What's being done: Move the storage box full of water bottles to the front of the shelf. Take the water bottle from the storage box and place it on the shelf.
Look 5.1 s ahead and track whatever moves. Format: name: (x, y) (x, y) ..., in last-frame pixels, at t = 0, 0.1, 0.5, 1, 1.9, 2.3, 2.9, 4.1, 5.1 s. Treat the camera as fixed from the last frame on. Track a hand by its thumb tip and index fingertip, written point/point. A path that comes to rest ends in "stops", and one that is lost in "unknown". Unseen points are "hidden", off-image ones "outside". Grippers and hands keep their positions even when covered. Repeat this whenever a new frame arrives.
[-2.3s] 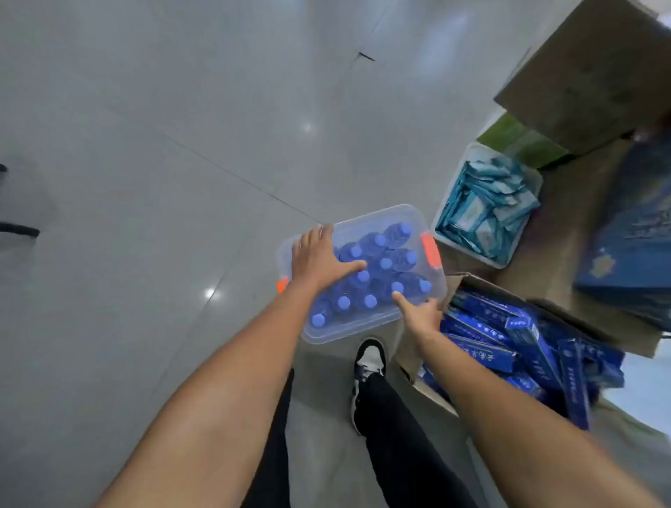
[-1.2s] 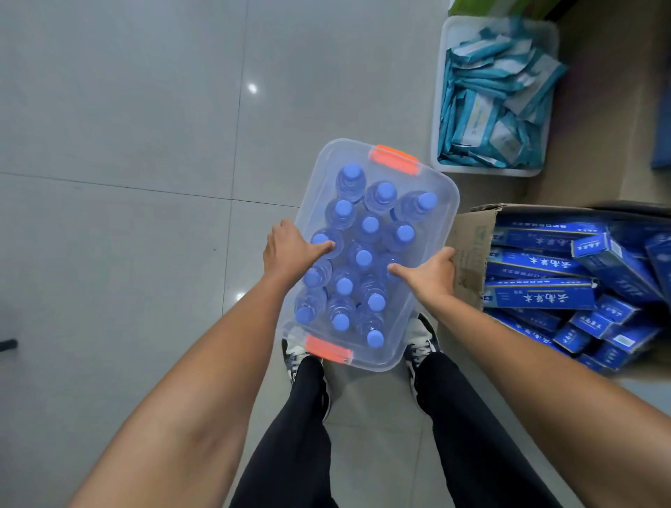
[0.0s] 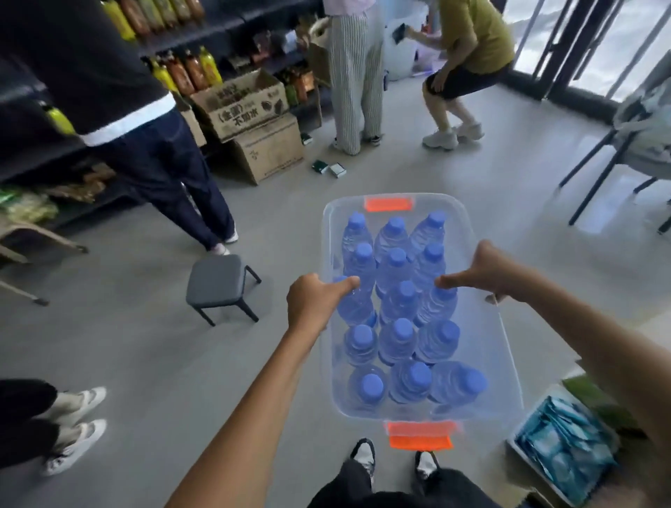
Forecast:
clear storage box with orange latches: (414, 309) (389, 312) (284, 409) outside hidden hidden hidden hidden hidden
left hand: (358, 276)/(328, 296) (333, 282)/(307, 303) (211, 390)/(208, 425) outside unknown
right hand: (432, 283)/(473, 266) (404, 282)/(441, 262) (289, 335)/(307, 285) outside unknown

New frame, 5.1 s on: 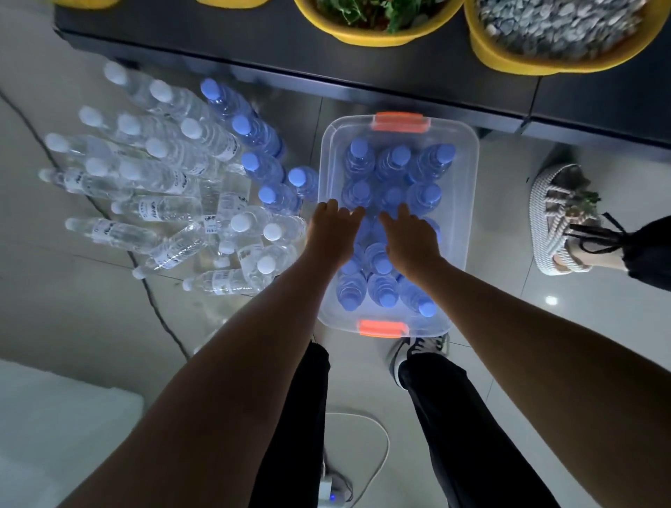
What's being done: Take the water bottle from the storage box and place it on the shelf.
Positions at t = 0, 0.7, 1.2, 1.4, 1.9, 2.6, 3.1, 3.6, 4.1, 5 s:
left hand: (336, 249)/(350, 226) (262, 92)/(236, 61) unknown
right hand: (395, 235)/(386, 218) (335, 126)/(329, 100) unknown

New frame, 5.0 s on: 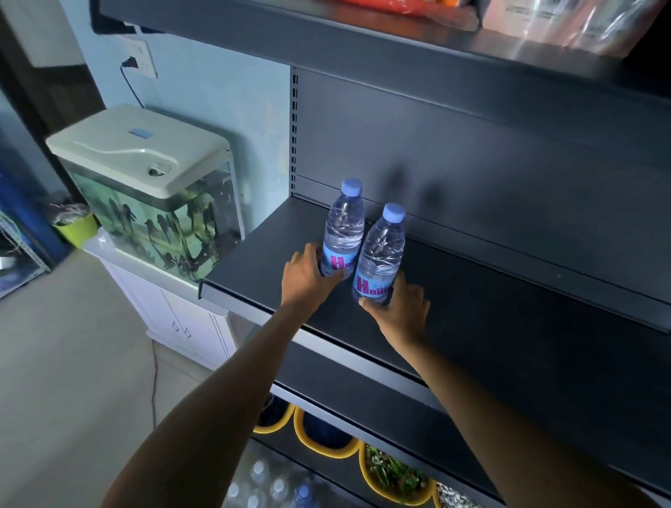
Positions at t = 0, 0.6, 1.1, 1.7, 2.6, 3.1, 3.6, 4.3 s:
blue-capped water bottle: (343, 230) (309, 183) (309, 172) stops
blue-capped water bottle: (380, 256) (339, 195) (341, 180) stops
left hand: (346, 268)/(323, 252) (314, 218)/(299, 219) (310, 204)/(297, 205) (312, 201)/(294, 193) (333, 271)/(321, 256) (449, 501)/(431, 468) outside outside
right hand: (361, 299)/(386, 275) (326, 233)/(349, 223) (329, 222)/(348, 216) (325, 218)/(344, 212) (342, 297)/(360, 262) (457, 505)/(475, 449) outside outside

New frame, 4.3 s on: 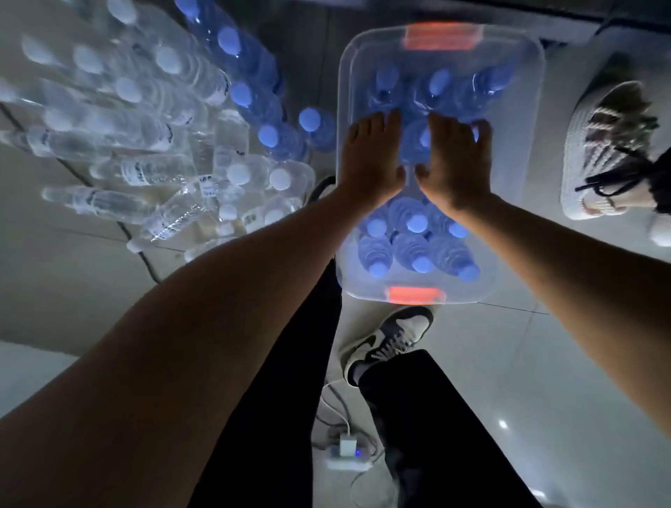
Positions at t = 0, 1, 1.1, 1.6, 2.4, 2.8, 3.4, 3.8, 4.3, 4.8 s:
blue-capped water bottle: (419, 141) outside hidden hidden hidden hidden hidden hidden hidden hidden
left hand: (396, 168)/(388, 119) outside unknown
right hand: (425, 167)/(435, 128) outside unknown

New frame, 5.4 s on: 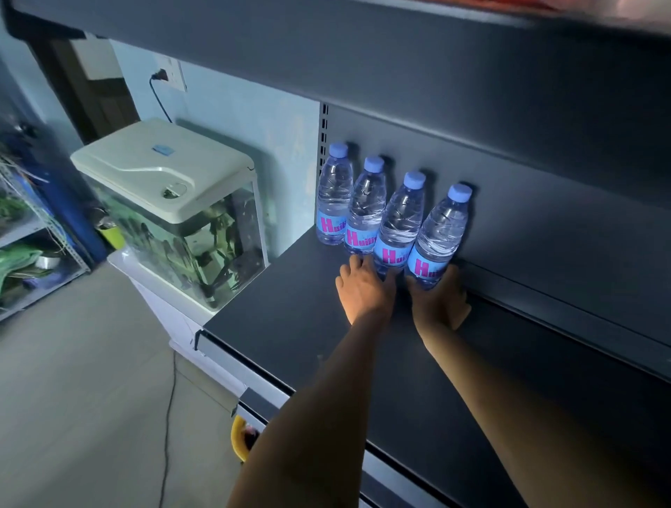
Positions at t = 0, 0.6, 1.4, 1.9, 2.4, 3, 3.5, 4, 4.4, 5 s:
left hand: (391, 266)/(373, 262) (389, 266)/(372, 263) (400, 272)/(370, 266) (500, 505)/(498, 492) outside outside outside outside outside unknown
right hand: (408, 275)/(439, 273) (409, 276)/(440, 272) (411, 296)/(445, 280) (488, 507)/(507, 469) outside outside outside outside outside unknown

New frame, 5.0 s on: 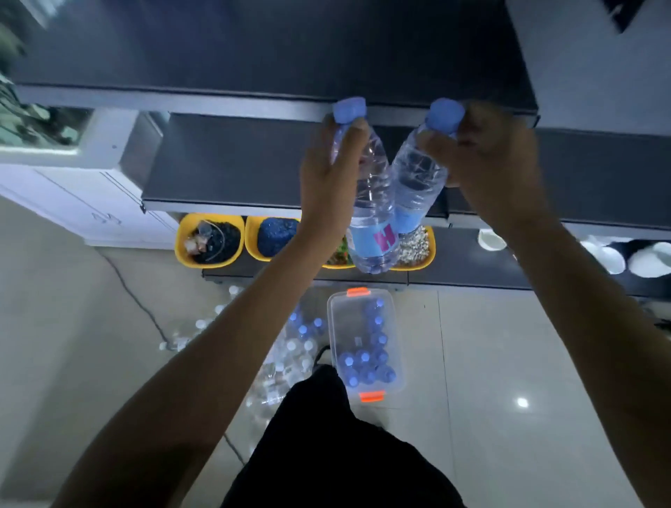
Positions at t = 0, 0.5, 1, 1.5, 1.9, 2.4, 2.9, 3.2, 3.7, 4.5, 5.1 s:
blue-capped water bottle: (366, 191) outside outside outside outside (265, 5) outside outside outside outside outside
blue-capped water bottle: (421, 173) outside outside outside outside outside outside outside outside outside outside
left hand: (361, 127)/(367, 130) outside outside outside (283, 54)/(247, 17) (283, 69)/(254, 35) (281, 55)/(259, 35) (271, 27)/(250, 23) outside outside outside
right hand: (423, 131)/(433, 130) outside outside outside outside outside (317, 52)/(355, 4) (297, 41)/outside (273, 10)/outside outside outside

